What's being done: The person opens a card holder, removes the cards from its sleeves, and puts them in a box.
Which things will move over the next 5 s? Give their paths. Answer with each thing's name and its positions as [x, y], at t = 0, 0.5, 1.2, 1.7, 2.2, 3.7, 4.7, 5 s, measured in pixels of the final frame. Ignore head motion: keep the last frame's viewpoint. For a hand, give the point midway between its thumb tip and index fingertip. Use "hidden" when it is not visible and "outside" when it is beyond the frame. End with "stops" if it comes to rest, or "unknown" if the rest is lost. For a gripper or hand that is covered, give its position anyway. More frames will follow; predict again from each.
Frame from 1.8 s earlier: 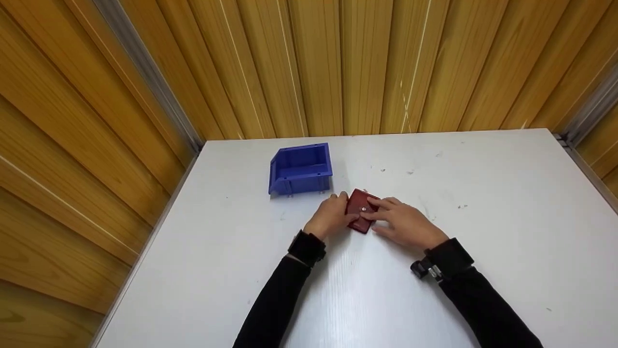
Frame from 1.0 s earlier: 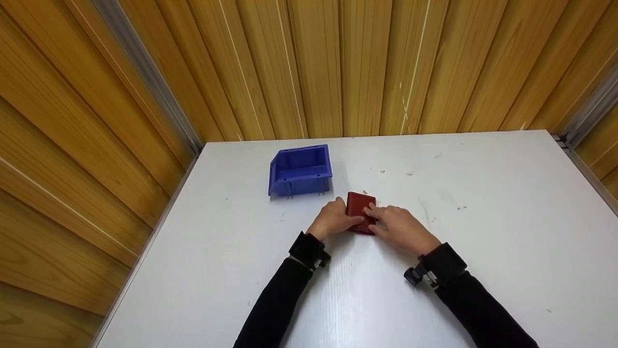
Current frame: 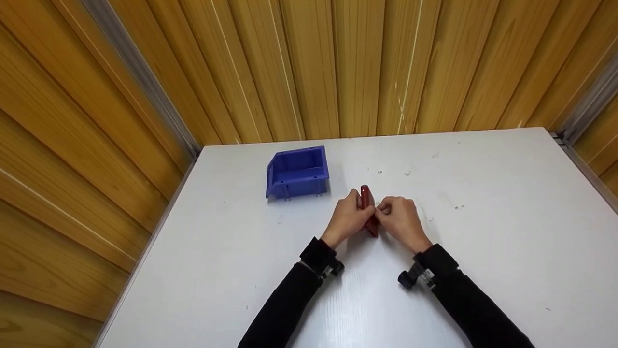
red card holder: [369, 211] [368, 211] [365, 212] [357, 217] [358, 217] [344, 219] [365, 218] [366, 218]
left hand: [373, 210] [373, 211] [368, 209] [353, 219] [370, 214] [324, 222] [345, 216] [354, 220]
right hand: [381, 215] [381, 215] [398, 217] [398, 220] [399, 220] [402, 220] [384, 215] [386, 217]

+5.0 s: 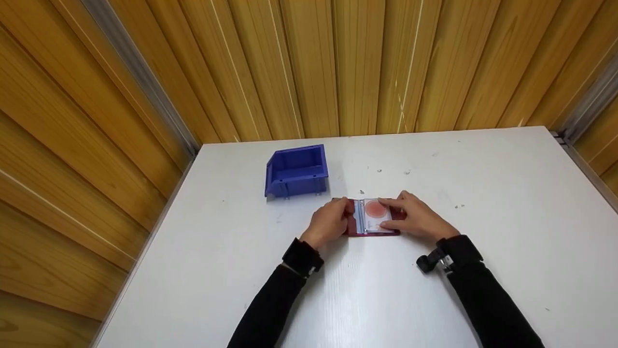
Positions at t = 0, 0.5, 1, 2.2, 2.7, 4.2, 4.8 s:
white card with red circles: [378, 215] [378, 215] [379, 214] [350, 198] [304, 157] [295, 174] [298, 176]
left hand: [353, 219] [371, 221] [374, 221] [344, 205] [300, 166] [286, 179] [287, 180]

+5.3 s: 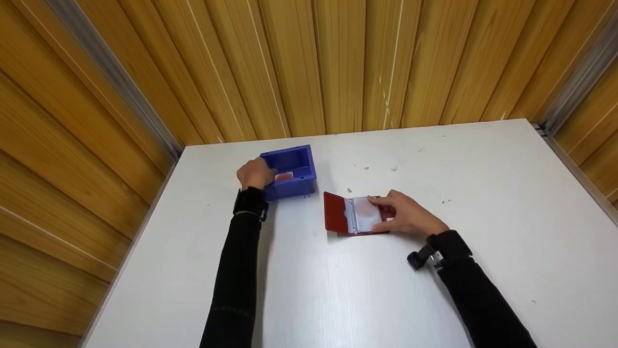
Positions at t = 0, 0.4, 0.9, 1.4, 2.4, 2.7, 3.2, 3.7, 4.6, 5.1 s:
left hand: [275, 175] [291, 167] [342, 209] [343, 226] [343, 226] [336, 221] [340, 224] [338, 225] [346, 220] [359, 214]
right hand: [375, 218] [375, 218] [376, 217] [375, 217] [372, 218] [357, 220] [356, 227] [369, 220] [376, 217] [375, 217]

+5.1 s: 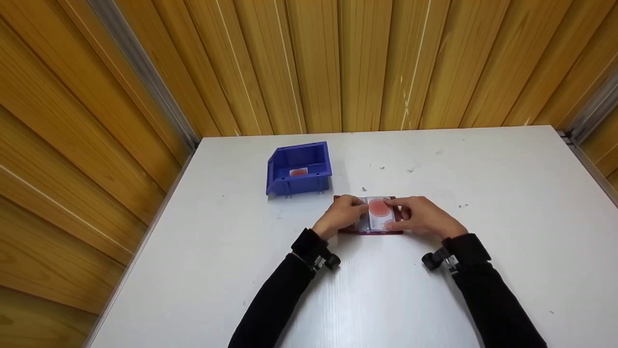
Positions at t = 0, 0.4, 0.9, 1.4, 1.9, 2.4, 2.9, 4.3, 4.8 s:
white card with red circles: [381, 214] [381, 214] [383, 212] [380, 213] [369, 213] [357, 210] [350, 190] [286, 165] [287, 169]
left hand: [374, 213] [376, 217] [378, 219] [374, 220] [364, 220] [352, 215] [343, 198] [282, 173] [280, 178]

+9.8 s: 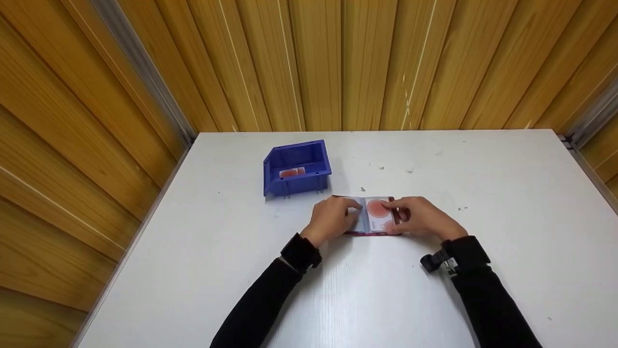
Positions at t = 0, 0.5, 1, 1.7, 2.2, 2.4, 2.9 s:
white card with red circles: [380, 215] [380, 215] [380, 215] [381, 214] [370, 213] [361, 211] [352, 175]
left hand: [365, 215] [374, 219] [371, 213] [375, 220] [363, 219] [353, 213] [347, 176]

